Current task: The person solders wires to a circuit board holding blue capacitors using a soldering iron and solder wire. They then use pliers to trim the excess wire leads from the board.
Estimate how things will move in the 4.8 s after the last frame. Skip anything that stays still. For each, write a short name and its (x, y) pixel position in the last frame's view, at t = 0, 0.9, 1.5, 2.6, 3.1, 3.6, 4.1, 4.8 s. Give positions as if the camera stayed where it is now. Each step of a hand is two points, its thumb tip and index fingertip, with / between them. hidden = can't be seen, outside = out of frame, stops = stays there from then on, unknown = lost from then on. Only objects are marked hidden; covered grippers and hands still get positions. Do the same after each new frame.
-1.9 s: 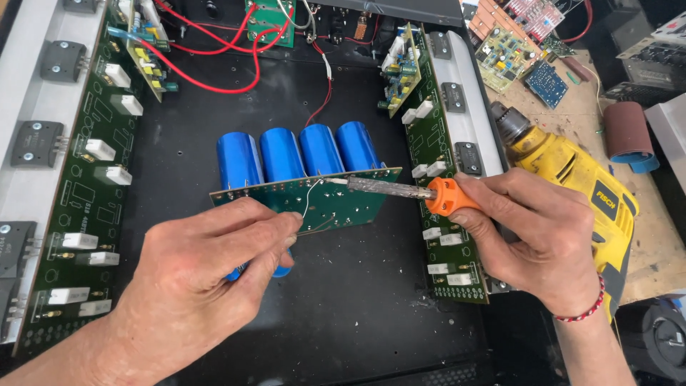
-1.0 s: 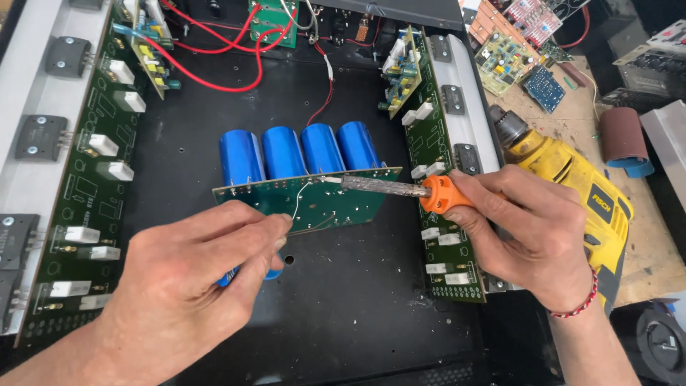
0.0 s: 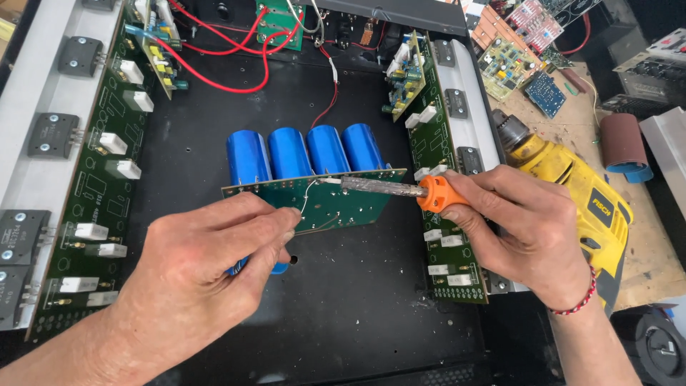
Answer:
blue spool of solder wire: (259, 265) (262, 259) (272, 273) stops
left hand: (278, 237)/(297, 229) (284, 228)/(303, 221) (287, 223)/(306, 216) (278, 230)/(302, 220) (280, 224)/(301, 214) (281, 223)/(303, 215) (280, 221)/(302, 210) (284, 217)/(306, 208)

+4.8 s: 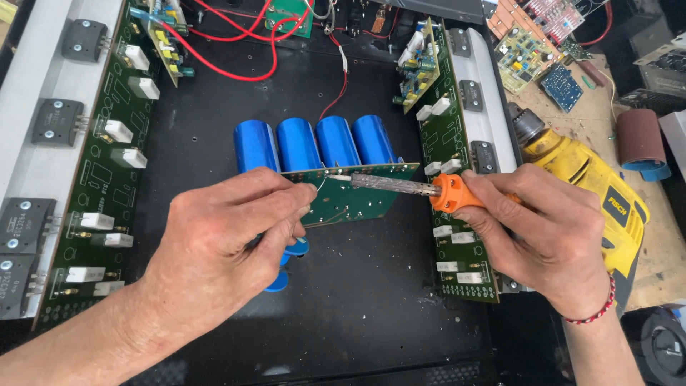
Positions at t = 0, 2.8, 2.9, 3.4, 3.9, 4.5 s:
orange-handled soldering iron: (447, 192) (667, 251) (655, 249) (647, 235) (640, 223) (640, 223)
blue spool of solder wire: (284, 265) hidden (177, 296) stops
right hand: (459, 205)/(468, 184) (665, 270)/(665, 274) (650, 253)/(657, 270) unknown

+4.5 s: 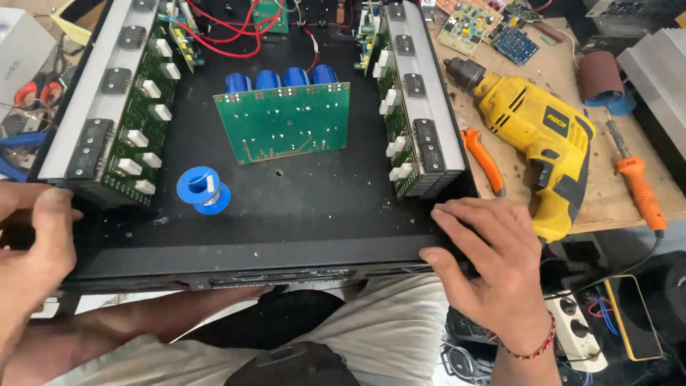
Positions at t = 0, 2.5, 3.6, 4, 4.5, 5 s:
green circuit board with blue capacitors: (283, 113) (293, 120) (278, 133) (292, 135) (279, 128) (276, 123)
orange-handled cutting pliers: (477, 152) hidden hidden (479, 144) (517, 124) (356, 179)
left hand: (59, 194)/(72, 200) (80, 152)/(122, 150) (256, 139)/(242, 104) (298, 153)/(339, 82) (286, 124)/(334, 85) (282, 110)/(324, 74)
right hand: (426, 247)/(432, 218) (301, 73)/(301, 81) (415, 73)/(413, 63) (496, 179)/(493, 165) (502, 128)/(503, 153) (340, 202)/(357, 180)

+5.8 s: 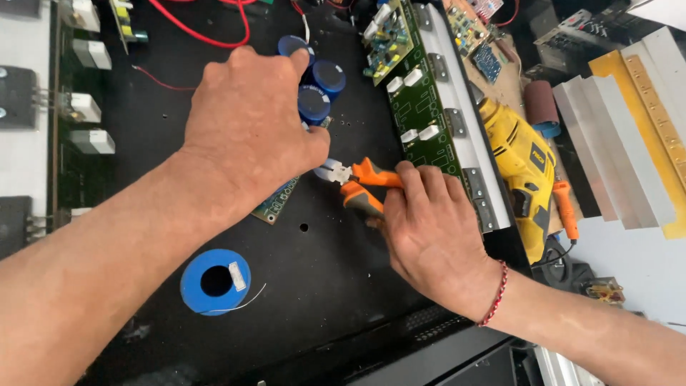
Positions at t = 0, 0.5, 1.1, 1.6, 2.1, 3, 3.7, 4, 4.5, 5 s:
orange-handled cutting pliers: (364, 184) (358, 185) (356, 188) (352, 191) (338, 192) (365, 186) (354, 186) (352, 187) (349, 199) (341, 198)
left hand: (316, 134)/(302, 59) (312, 138)/(296, 103) stops
right hand: (377, 217)/(401, 199) (370, 220)/(393, 201) (366, 219)/(392, 212) (360, 227)/(381, 219) (354, 233)/(366, 217) (370, 226)/(392, 212) (358, 221)/(380, 209) (355, 225)/(379, 217) (359, 240)/(384, 221) (347, 240)/(379, 226)

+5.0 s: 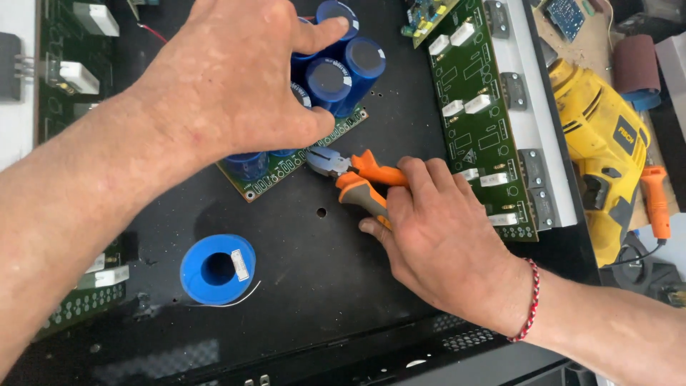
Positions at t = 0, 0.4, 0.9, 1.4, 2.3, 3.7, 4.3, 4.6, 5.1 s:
green circuit board with blue capacitors: (289, 105) (292, 104) (282, 104) (260, 102) (251, 112) (256, 115) (260, 117) (257, 117) (257, 103)
orange-handled cutting pliers: (362, 180) (361, 185) (379, 185) (388, 172) (373, 158) (374, 162) (373, 156) (374, 155) (350, 191)
left hand: (327, 116)/(337, 21) (326, 116)/(336, 23) (300, 114)/(335, 35) (279, 121)/(308, 32) (275, 129)/(299, 22) (281, 129)/(301, 22) (288, 134)/(297, 20) (291, 129)/(304, 19) (311, 96)/(273, 31)
right hand: (366, 228)/(404, 213) (364, 231)/(399, 226) (382, 233)/(417, 219) (388, 216)/(428, 216) (372, 203)/(407, 201) (371, 208)/(410, 206) (415, 166)/(415, 189) (414, 174)/(421, 183) (367, 237)/(394, 212)

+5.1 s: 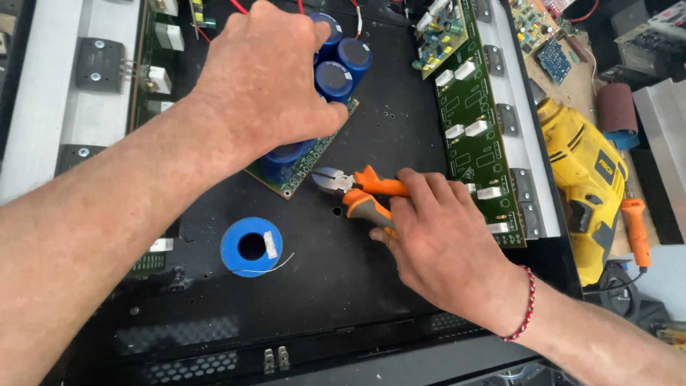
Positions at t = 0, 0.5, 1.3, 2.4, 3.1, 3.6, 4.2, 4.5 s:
green circuit board with blue capacitors: (295, 113) (297, 113) (299, 110) (297, 109) (298, 113) (299, 113) (305, 104) (260, 107)
orange-handled cutting pliers: (367, 193) (355, 196) (351, 193) (352, 189) (353, 191) (353, 190) (375, 201) (426, 209)
left hand: (341, 109)/(315, 55) (334, 111)/(307, 74) (339, 113)/(310, 72) (339, 106)/(317, 47) (337, 105)/(322, 47) (340, 103)/(338, 29) (335, 132)/(336, 11) (276, 119)/(257, 97)
right hand: (379, 235)/(404, 214) (368, 233)/(391, 216) (385, 194)/(398, 207) (374, 219)/(398, 208) (391, 191)/(400, 212) (387, 192)/(400, 201) (377, 259)/(407, 226) (440, 228)/(463, 210)

